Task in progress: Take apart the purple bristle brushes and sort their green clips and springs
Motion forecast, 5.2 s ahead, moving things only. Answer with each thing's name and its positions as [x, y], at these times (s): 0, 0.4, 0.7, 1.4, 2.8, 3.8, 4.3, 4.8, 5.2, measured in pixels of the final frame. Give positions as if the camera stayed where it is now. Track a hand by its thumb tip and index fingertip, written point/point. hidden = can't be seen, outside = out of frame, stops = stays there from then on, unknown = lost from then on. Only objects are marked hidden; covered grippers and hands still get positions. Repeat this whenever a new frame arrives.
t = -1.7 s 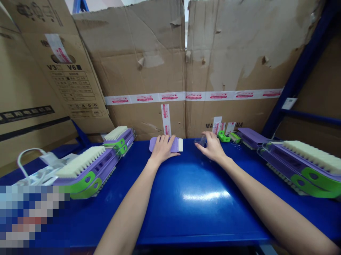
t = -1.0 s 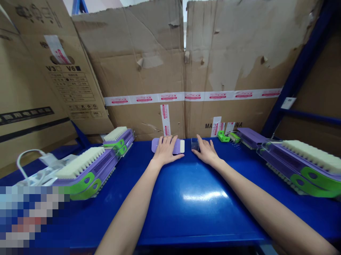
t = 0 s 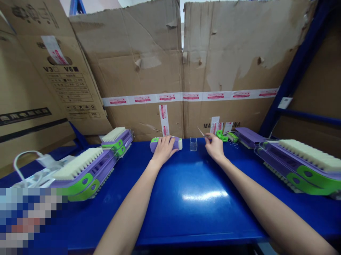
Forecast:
small screwdriver: [206, 137] [197, 141] [195, 143] [194, 144] [196, 141] [196, 146] [196, 146] [206, 145] [206, 147]
left hand: [177, 148]/[175, 139] [178, 149]/[175, 139] [178, 149]/[175, 139] [177, 149]/[177, 139] [178, 149]/[183, 140] stops
right hand: [206, 138]/[204, 135] [200, 140]/[199, 135] [196, 138]/[196, 141] [193, 141]/[193, 141] [194, 142]/[193, 140] [193, 143]/[190, 142] [195, 145]/[192, 142] [203, 142]/[205, 139] [205, 145]/[206, 141]

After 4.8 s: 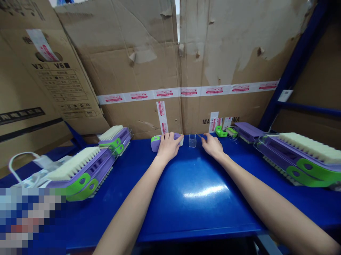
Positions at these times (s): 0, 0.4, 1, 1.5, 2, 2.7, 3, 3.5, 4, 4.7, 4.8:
purple bristle brush: [166, 142] [166, 142] [166, 142] [166, 142] [163, 142] [163, 141] [163, 141] [163, 142] [163, 141] [169, 139] [172, 138]
small green brush head: [182, 140] [182, 140] [182, 138] [183, 138] [196, 133] [196, 136] [196, 139] [195, 139] [193, 142] [191, 137] [191, 135]
left hand: [179, 144]/[182, 136] [179, 145]/[182, 136] [179, 145]/[184, 138] [179, 147]/[178, 135] [175, 145]/[176, 135] [176, 145]/[176, 135] [176, 145]/[176, 135] [176, 146]/[176, 135] [176, 144]/[168, 131] [171, 144]/[164, 132] [172, 145]/[167, 133]
right hand: [202, 138]/[204, 135] [204, 141]/[205, 137] [204, 142]/[205, 138] [182, 142]/[183, 129] [196, 133]/[200, 122] [194, 133]/[194, 132] [194, 137]/[194, 134] [193, 139]/[192, 138] [192, 142]/[194, 140] [190, 146]/[190, 137] [191, 146]/[191, 135]

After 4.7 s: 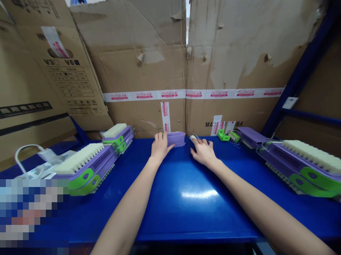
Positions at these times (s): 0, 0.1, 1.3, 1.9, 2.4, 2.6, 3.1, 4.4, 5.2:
purple bristle brush: [172, 140] [174, 139] [184, 147] [184, 146] [185, 141] [186, 142] [185, 143] [189, 142] [184, 145]
green U-shaped clip: hidden hidden [175, 152] [174, 149] [174, 139] [174, 140] [173, 143] [175, 140] [160, 141]
left hand: [173, 144]/[167, 132] [174, 145]/[170, 134] [175, 156]/[177, 138] [177, 149]/[175, 137] [176, 140]/[177, 137] [176, 141]/[178, 138] [175, 144]/[177, 143] [179, 141]/[176, 137] [166, 143]/[159, 137]
right hand: [192, 148]/[192, 139] [193, 148]/[193, 137] [193, 155]/[190, 136] [193, 149]/[191, 135] [192, 144]/[190, 134] [192, 144]/[191, 135] [192, 145]/[191, 135] [195, 145]/[193, 133] [189, 148]/[191, 134]

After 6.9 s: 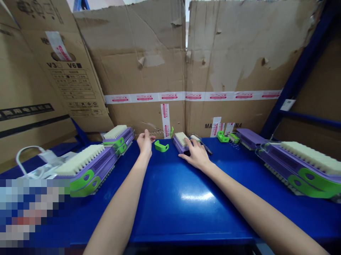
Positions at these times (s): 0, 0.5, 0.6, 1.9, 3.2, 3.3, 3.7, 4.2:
metal spring: [159, 132] [160, 132] [160, 132] [174, 137] [167, 134] [166, 135] [165, 131] [163, 131]
small green slider piece: [172, 132] [176, 130] [177, 130] [195, 145] [182, 157] [181, 157] [195, 138] [194, 136]
left hand: [147, 128]/[149, 134] [151, 125]/[153, 133] [152, 125]/[153, 133] [177, 137]/[173, 131] [169, 132]/[166, 137] [168, 132]/[165, 137] [160, 130]/[158, 136] [157, 131]/[155, 136]
right hand: [180, 155]/[185, 139] [181, 154]/[181, 141] [182, 154]/[180, 142] [195, 138]/[193, 138] [180, 163]/[182, 156] [183, 162]/[182, 157] [197, 142]/[196, 140] [194, 139]/[195, 138]

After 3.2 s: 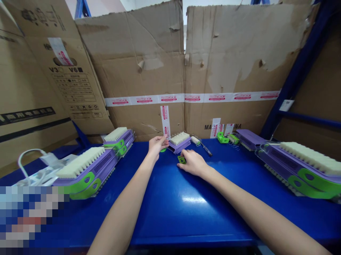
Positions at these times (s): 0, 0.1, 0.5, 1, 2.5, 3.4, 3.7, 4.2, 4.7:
small green brush head: [196, 141] [196, 141] [195, 140] [194, 139] [238, 142] [237, 145] [237, 144] hidden hidden
small green slider piece: [182, 159] [181, 159] [194, 140] [194, 137] [240, 140] [238, 143] [237, 143] hidden hidden
left hand: [168, 134]/[166, 138] [168, 133]/[165, 138] [160, 132]/[157, 138] [157, 133]/[155, 138] stops
right hand: [180, 164]/[182, 157] [183, 163]/[182, 159] [196, 143]/[196, 141] [194, 140]/[195, 140] [244, 142]/[247, 144] [243, 147]/[242, 148] [242, 146]/[241, 149] [229, 144]/[235, 141] [223, 145]/[218, 140]

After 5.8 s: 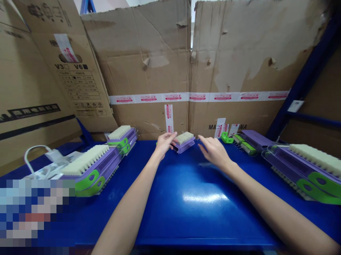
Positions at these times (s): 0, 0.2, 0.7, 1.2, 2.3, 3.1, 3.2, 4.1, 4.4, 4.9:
green U-shaped clip: [165, 147] [165, 147] [165, 147] [165, 147] [189, 158] [209, 141] [217, 141] [229, 142] [228, 141] [234, 147]
metal spring: [186, 133] [228, 130] [237, 136] hidden hidden hidden hidden hidden hidden hidden
left hand: [178, 132]/[176, 137] [165, 132]/[164, 137] [163, 137]/[162, 141] [162, 140]/[159, 141] [187, 153]/[187, 152] [188, 144]/[187, 143] [185, 145]/[184, 144] [177, 146]/[176, 146] stops
right hand: [200, 144]/[197, 137] [228, 136]/[228, 127] [239, 141]/[238, 134] [237, 141]/[236, 135] [188, 160]/[188, 154] [207, 145]/[208, 136] [217, 145]/[219, 137] [231, 146]/[234, 142] [231, 146]/[233, 143] [203, 147]/[204, 138]

